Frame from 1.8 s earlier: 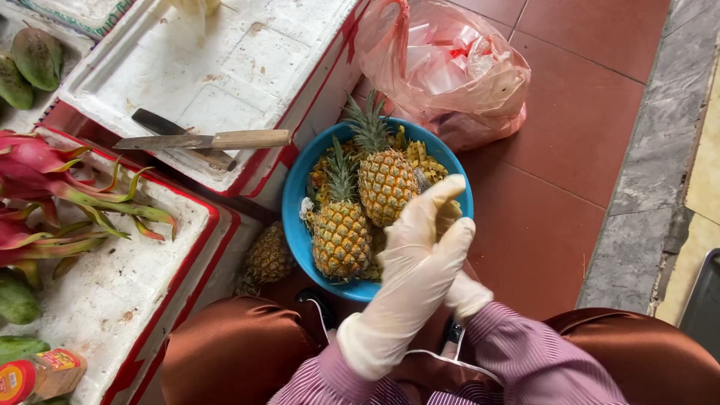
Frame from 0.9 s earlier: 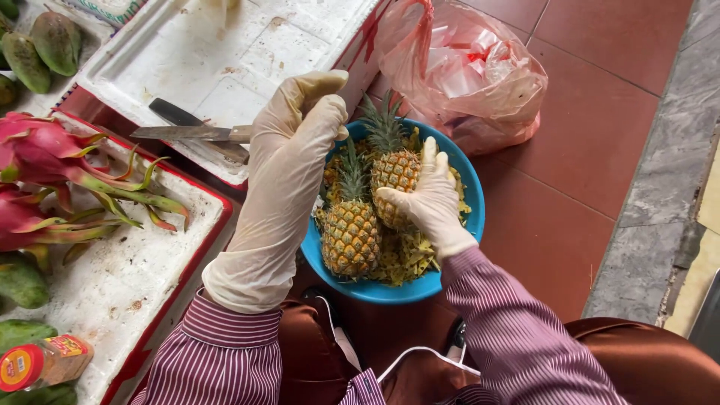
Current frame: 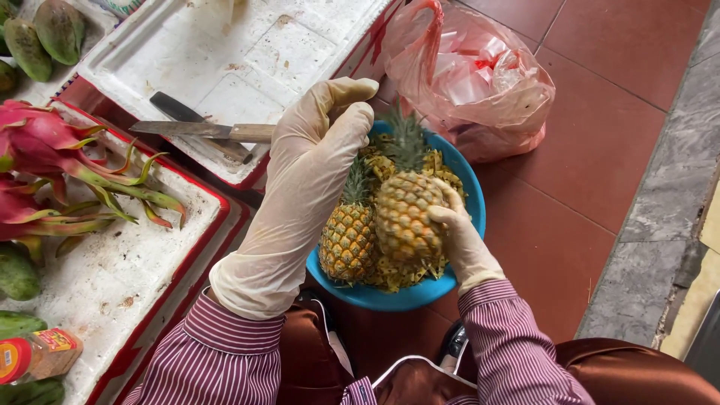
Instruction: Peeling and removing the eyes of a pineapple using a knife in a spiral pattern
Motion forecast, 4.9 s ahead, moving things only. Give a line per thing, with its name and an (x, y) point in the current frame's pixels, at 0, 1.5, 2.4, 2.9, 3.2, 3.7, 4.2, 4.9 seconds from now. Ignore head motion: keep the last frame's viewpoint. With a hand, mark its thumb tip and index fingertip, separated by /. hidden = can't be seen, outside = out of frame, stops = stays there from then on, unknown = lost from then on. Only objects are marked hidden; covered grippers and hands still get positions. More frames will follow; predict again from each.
pineapple with leafy crown: (409, 216) (496, 202) stops
pineapple: (348, 242) (348, 242) (358, 237) (346, 239) (359, 242) (368, 243) (384, 254) (371, 279)
dark-bladed knife with reddish-brown handle: (460, 246) (460, 246) (460, 242) (449, 235) (426, 245) (414, 234) (428, 248) (441, 266)
left hand: (365, 111)/(377, 89) (253, 248)/(250, 260) (347, 241)/(319, 208) (362, 243)/(310, 201) (368, 243)/(338, 226) (372, 240)/(337, 214) (358, 243)/(365, 223) (372, 276)/(354, 236)
right hand: (422, 215)/(424, 181) (531, 142)/(573, 115) (444, 253)/(463, 221) (446, 266)/(454, 231) (422, 271)/(425, 246) (392, 267)/(393, 255) (426, 279)/(426, 269) (436, 276)/(464, 286)

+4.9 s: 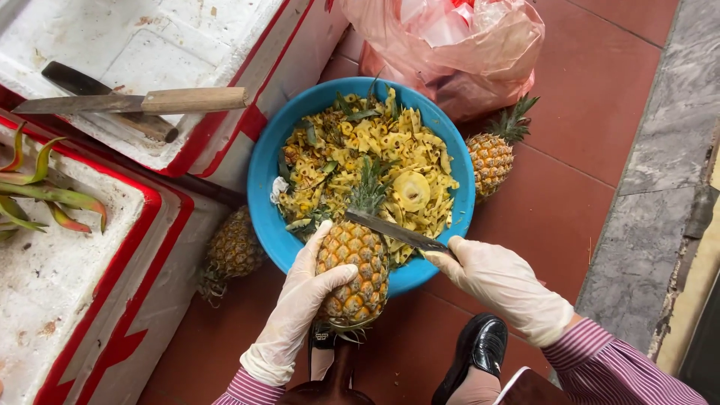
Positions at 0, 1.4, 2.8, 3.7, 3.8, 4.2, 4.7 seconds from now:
pineapple: (352, 272) (364, 282) (396, 288) (366, 293) (367, 291) (376, 309) (360, 296)
dark-bladed knife with reddish-brown handle: (433, 246) (385, 235) (432, 223) (438, 257) (429, 248) (415, 229) (415, 243)
left hand: (353, 269)/(329, 222) (379, 282)/(347, 222) (426, 288)/(376, 232) (395, 263)/(357, 229) (397, 267)/(359, 231) (396, 276)/(359, 243) (375, 266)/(371, 244)
right hand: (429, 258)/(461, 266) (388, 238)/(413, 260) (425, 230)/(462, 241) (432, 264)/(454, 271) (421, 256)/(445, 264) (410, 242)/(438, 264) (417, 249)/(439, 270)

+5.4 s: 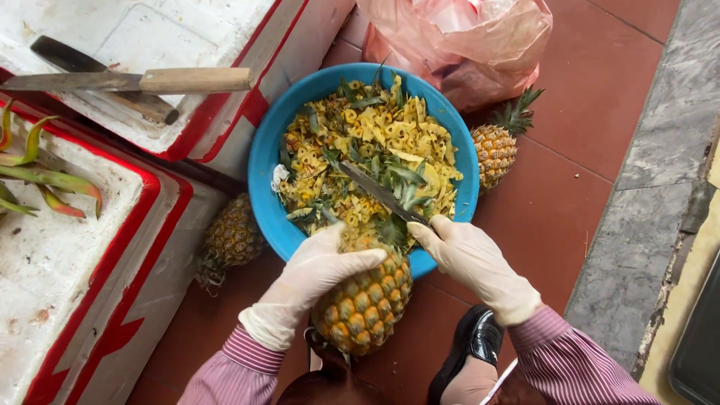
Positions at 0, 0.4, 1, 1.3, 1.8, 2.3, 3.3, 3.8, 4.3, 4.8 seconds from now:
pineapple: (361, 296) (377, 296) (374, 294) (364, 280) (365, 283) (352, 280) (398, 197) (364, 196) (358, 199) (384, 204)
dark-bladed knife with reddish-brown handle: (412, 217) (438, 249) (404, 211) (421, 235) (421, 234) (421, 233) (473, 125) (384, 204) (445, 211) (428, 238)
left hand: (400, 261)/(352, 226) (420, 261)/(388, 236) (417, 264)/(371, 237) (404, 259)/(351, 240) (404, 262)/(345, 230) (394, 260)/(349, 225) (409, 242)/(382, 154) (340, 205)/(348, 211) (353, 226)/(339, 221) (385, 272)/(342, 224)
right hand: (408, 224)/(431, 244) (435, 253)/(458, 268) (411, 215)/(434, 232) (423, 242)/(446, 256) (398, 200)/(427, 220) (430, 239)/(446, 265) (419, 168)/(425, 151) (366, 234)/(376, 206) (441, 225)/(429, 232) (406, 241)/(414, 220)

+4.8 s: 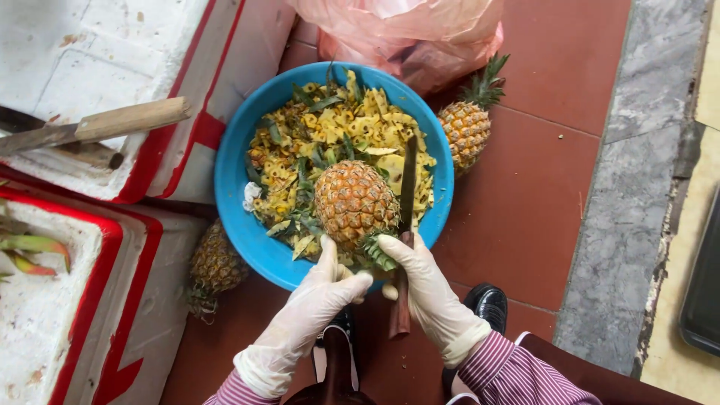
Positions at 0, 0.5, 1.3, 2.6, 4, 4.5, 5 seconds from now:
pineapple: (354, 205) (355, 209) (353, 211) (342, 194) (338, 193) (336, 202) (331, 205)
dark-bladed knife with reddish-brown handle: (405, 231) (415, 231) (417, 232) (390, 238) (360, 191) (362, 185) (377, 204)
knife with light wooden handle: (76, 132) (59, 133) (51, 147) (16, 132) stops
left hand: (363, 274)/(319, 231) (179, 130)/(145, 86) (104, 173)/(98, 101) (362, 231)/(317, 219) (349, 242)/(296, 191) (345, 250)/(295, 196) (340, 246)/(280, 207)
right hand: (381, 239)/(391, 215) (391, 239)/(397, 239) (395, 240)/(400, 236) (383, 256)/(406, 252) (355, 203)/(387, 217) (359, 191)/(393, 213) (388, 208)/(403, 238)

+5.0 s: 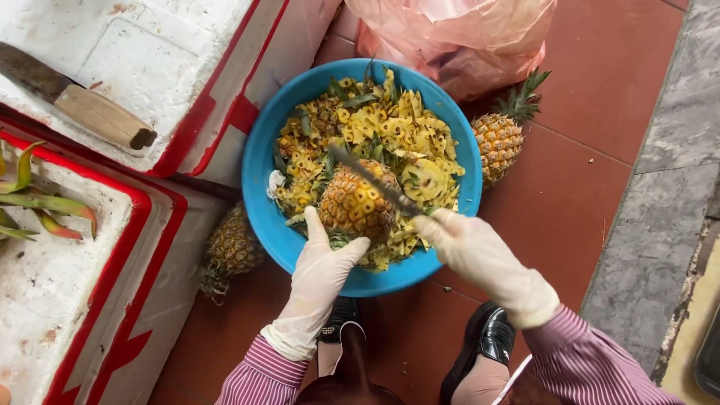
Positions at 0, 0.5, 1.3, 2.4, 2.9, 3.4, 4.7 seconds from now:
pineapple: (359, 201) (376, 193) (375, 190) (372, 208) (367, 202) stops
dark-bladed knife with reddish-brown handle: (405, 206) (403, 209) (390, 196) (392, 166) (442, 238) (447, 256) (432, 221)
left hand: (364, 244)/(307, 197) (383, 243)/(346, 216) (378, 241)/(326, 194) (373, 264)/(327, 207) (372, 242)/(320, 198) (366, 234)/(320, 183) (367, 241)/(326, 188)
right hand: (417, 212)/(427, 243) (396, 219)/(427, 228) (388, 206)/(417, 219) (400, 171)/(420, 206) (446, 255)/(452, 245) (441, 275)/(471, 274) (431, 231)/(454, 251)

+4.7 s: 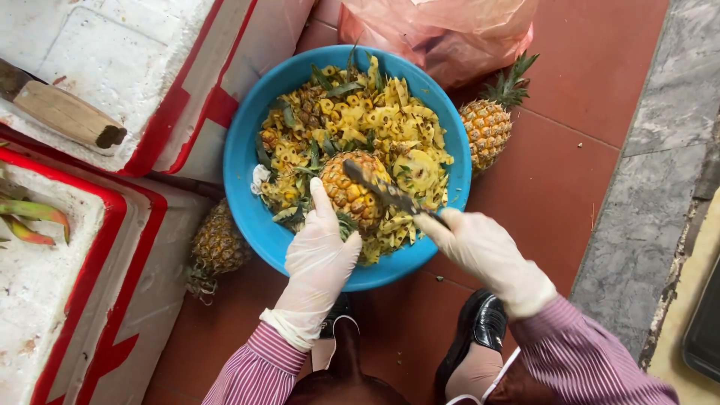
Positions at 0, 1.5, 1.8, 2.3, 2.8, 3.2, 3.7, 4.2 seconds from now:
dark-bladed knife with reddish-brown handle: (419, 211) (391, 219) (385, 226) (373, 186) (371, 183) (371, 164) (370, 169) (374, 160)
left hand: (353, 234)/(309, 181) (354, 214)/(303, 193) (361, 220)/(310, 201) (364, 228)/(312, 199) (359, 234)/(309, 198) (357, 246)/(309, 202) (345, 250)/(303, 201) (338, 257)/(303, 206)
right hand: (417, 222)/(442, 241) (398, 230)/(408, 231) (382, 240)/(403, 241) (375, 200)/(402, 217) (375, 198)/(402, 214) (381, 187)/(404, 212) (380, 176)/(404, 207) (376, 171)/(395, 204)

